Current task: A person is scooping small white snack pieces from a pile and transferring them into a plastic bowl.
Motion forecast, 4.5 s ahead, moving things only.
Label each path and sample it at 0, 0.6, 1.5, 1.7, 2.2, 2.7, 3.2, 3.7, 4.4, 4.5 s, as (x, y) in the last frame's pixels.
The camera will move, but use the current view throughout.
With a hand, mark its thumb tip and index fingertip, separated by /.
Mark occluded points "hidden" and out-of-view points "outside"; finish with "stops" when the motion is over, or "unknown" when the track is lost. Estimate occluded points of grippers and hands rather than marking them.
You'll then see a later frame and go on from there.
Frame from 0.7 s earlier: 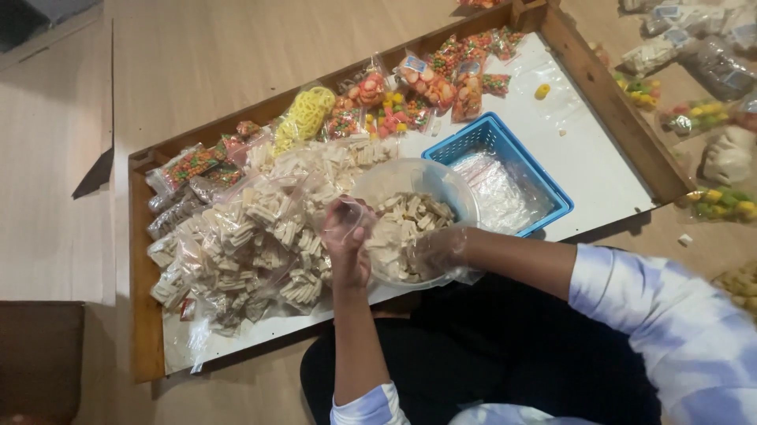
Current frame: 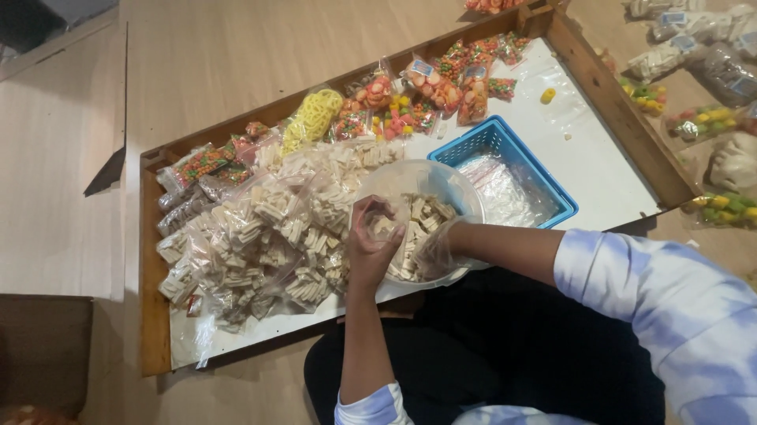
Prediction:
small clear zip bag: (378, 224) (377, 214) (404, 218) (404, 218) (403, 219) (399, 215) (403, 207) (410, 202) (363, 214) (360, 215)
handful of white snack pieces: hidden (409, 197) (410, 203) (407, 206) (403, 220) hidden hidden hidden hidden hidden
left hand: (407, 225)/(383, 199) (396, 213)/(371, 195) (425, 232)/(399, 198) (429, 235)/(402, 198) (430, 234)/(402, 199) (423, 229)/(391, 196) (423, 237)/(393, 203) (429, 225)/(383, 186) (390, 209)/(352, 191) (387, 206)/(350, 191)
right hand: (419, 272)/(421, 256) (395, 201)/(401, 191) (406, 198)/(402, 188) (409, 194)/(395, 189) (417, 197)/(406, 187) (393, 225)/(392, 211) (430, 177)/(429, 175) (435, 174)/(437, 184) (418, 173)/(404, 183) (399, 181)/(391, 190)

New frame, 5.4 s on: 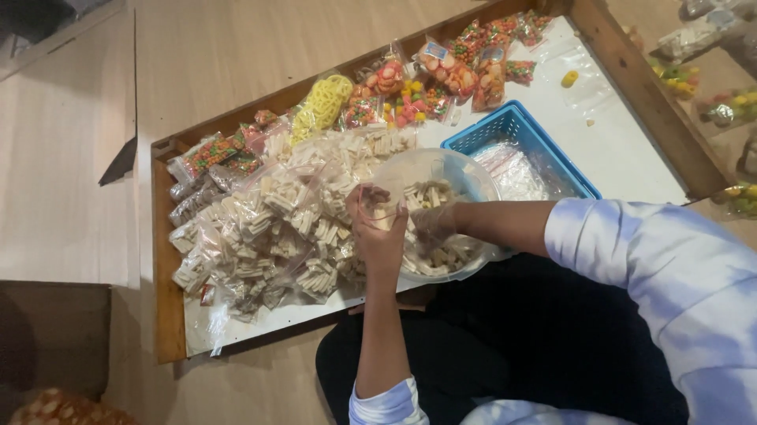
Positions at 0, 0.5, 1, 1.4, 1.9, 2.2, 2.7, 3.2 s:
small clear zip bag: (378, 210) (377, 208) (422, 204) (419, 208) (413, 204) (411, 206) (393, 207) (366, 211)
handful of white snack pieces: hidden hidden (460, 156) (424, 198) (413, 198) (412, 197) (399, 205) (368, 212)
left hand: (404, 209)/(367, 187) (404, 202)/(365, 183) (440, 221)/(411, 189) (446, 230)/(417, 192) (443, 220)/(411, 188) (445, 218)/(413, 183) (416, 213)/(384, 183) (392, 205)/(354, 186)
right hand: (423, 259)/(431, 243) (427, 240)/(423, 221) (436, 161)/(442, 137) (429, 200)/(446, 159) (425, 205)/(402, 159) (391, 204)/(387, 169) (434, 168)/(424, 162) (433, 238)/(421, 223)

